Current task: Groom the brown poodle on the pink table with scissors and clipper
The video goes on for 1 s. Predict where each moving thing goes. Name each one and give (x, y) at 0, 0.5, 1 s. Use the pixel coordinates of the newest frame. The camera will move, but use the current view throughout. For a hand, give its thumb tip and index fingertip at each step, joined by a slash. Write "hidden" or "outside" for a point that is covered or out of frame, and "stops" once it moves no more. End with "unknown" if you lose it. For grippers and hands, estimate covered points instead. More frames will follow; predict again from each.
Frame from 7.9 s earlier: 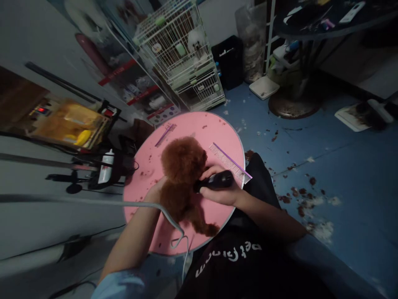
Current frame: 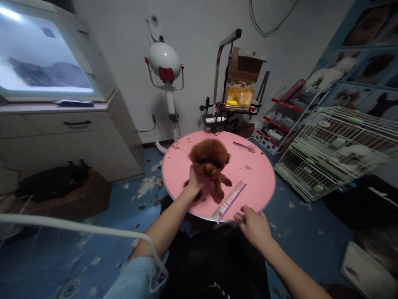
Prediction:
brown poodle: (209, 164) (210, 170) (210, 176)
purple metal comb: (229, 201) (242, 202) (224, 244)
curved silver scissors: hidden (238, 210) (237, 279)
right hand: (235, 216)/(238, 216) (238, 217)/(246, 213) (229, 272)/(221, 267)

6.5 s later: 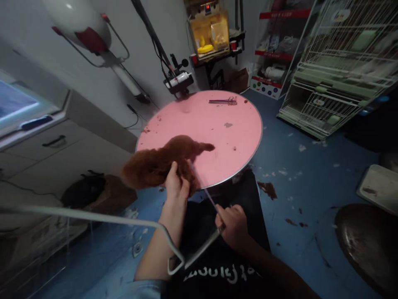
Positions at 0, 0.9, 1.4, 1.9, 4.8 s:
brown poodle: (165, 164) (159, 163) (156, 162) (153, 164) (183, 153)
purple metal comb: (205, 191) (208, 176) (208, 176) (208, 176) (191, 210)
curved silver scissors: (210, 241) (197, 223) (194, 199) (194, 197) (203, 213)
left hand: (176, 161)/(181, 159) (159, 161)/(168, 158) (159, 162)/(168, 160) (158, 164)/(167, 161) (185, 161)/(183, 166)
right hand: (218, 213)/(213, 207) (197, 233)/(192, 218) (203, 223)/(196, 214) (205, 217)/(198, 208) (185, 224)/(187, 220)

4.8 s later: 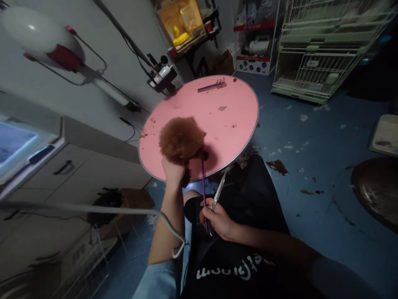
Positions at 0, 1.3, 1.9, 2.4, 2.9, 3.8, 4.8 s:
brown poodle: (183, 144) (191, 138) (186, 144) (190, 142) (192, 139) (191, 144) (180, 149)
purple metal comb: (204, 195) (210, 181) (218, 189) (236, 150) (234, 132) stops
curved silver scissors: (217, 196) (227, 194) (235, 198) (245, 158) (211, 215) (207, 208) (204, 211)
left hand: (187, 151)/(186, 157) (198, 168)/(196, 178) (196, 184)/(196, 193) (203, 184)/(203, 188) (205, 183)/(203, 188) (207, 180)/(203, 187) (202, 187)/(197, 194)
right hand: (202, 209)/(203, 206) (214, 203)/(212, 204) (222, 207)/(218, 212) (232, 163)/(231, 169) (205, 242)/(201, 218) (203, 235)/(199, 215) (197, 234)/(194, 214)

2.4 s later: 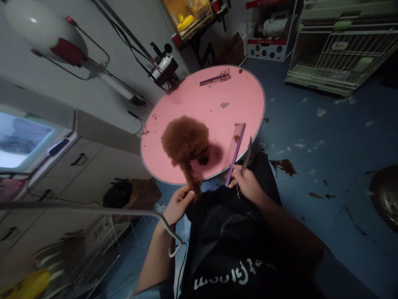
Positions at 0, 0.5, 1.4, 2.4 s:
brown poodle: (186, 145) (187, 143) (186, 149) (176, 153)
purple metal comb: (235, 154) (235, 134) stops
curved silver scissors: (245, 164) (205, 222) (203, 213) (198, 218)
left hand: (197, 192)/(199, 194) (199, 191)/(198, 195) (200, 189)/(198, 194) (197, 193)/(192, 199)
right hand: (230, 170)/(229, 175) (196, 252)/(195, 224) (197, 241)/(194, 219) (188, 243)/(188, 219)

